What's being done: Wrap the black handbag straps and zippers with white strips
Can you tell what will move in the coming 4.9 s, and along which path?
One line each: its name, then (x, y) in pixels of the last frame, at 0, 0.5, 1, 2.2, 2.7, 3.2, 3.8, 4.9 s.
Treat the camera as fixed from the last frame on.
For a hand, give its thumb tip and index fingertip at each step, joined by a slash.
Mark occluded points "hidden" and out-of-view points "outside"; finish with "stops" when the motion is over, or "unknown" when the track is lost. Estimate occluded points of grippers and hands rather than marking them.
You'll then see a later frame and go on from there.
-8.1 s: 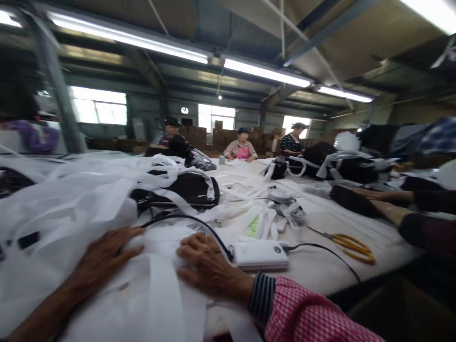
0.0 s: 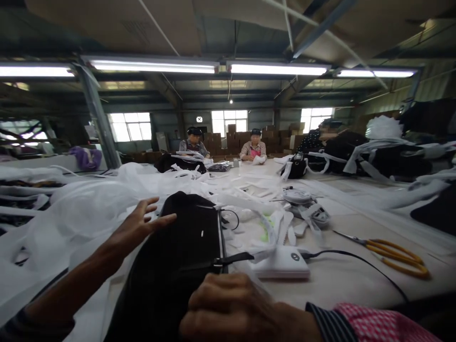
black handbag: (178, 266) (167, 269) hidden (151, 242) (156, 233) (154, 234) (167, 232) (167, 232)
white wrapping strip: hidden hidden hidden hidden hidden hidden (279, 172) (248, 202)
right hand: outside/(183, 337) (230, 257)/(243, 271) (223, 242)/(219, 234) (243, 190)/(240, 191) (227, 189)/(226, 186) unknown

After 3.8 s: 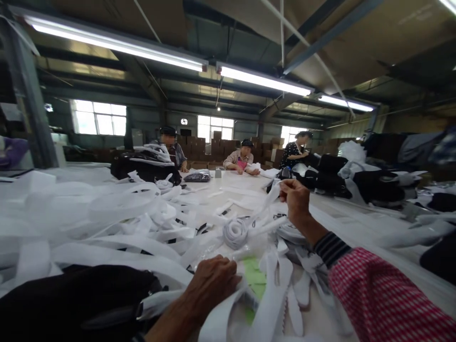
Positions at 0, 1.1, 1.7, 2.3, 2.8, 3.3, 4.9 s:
white wrapping strip: (273, 198) (230, 247) (212, 198) (209, 216) (224, 214) (214, 223) (240, 271)
left hand: (235, 276)/(231, 282) (229, 252)/(236, 248) (216, 227)/(219, 231) (216, 229)/(218, 228) (221, 238)/(222, 241) (213, 231)/(214, 240) (238, 254)/(236, 259)
right hand: (278, 181)/(281, 183) (238, 228)/(237, 231) (201, 176)/(201, 174) (219, 210)/(215, 196) (193, 224)/(196, 221) unknown

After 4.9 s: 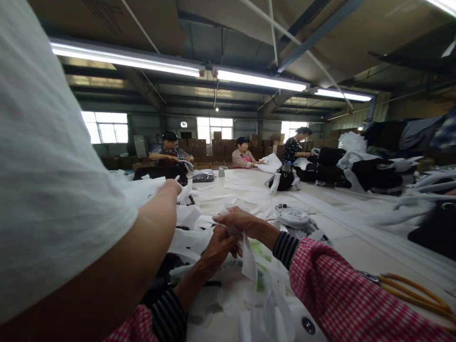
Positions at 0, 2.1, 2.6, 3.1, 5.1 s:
white wrapping strip: (247, 249) (256, 282) (252, 280) (253, 281) (266, 283)
left hand: (244, 236)/(243, 240) (218, 219)/(211, 234) (235, 242)/(230, 249) (233, 246)/(228, 251) (261, 277)/(247, 280)
right hand: (214, 221)/(222, 226) (249, 218)/(254, 218) (226, 225)/(227, 222) (221, 233)/(220, 230) (225, 241)/(229, 232)

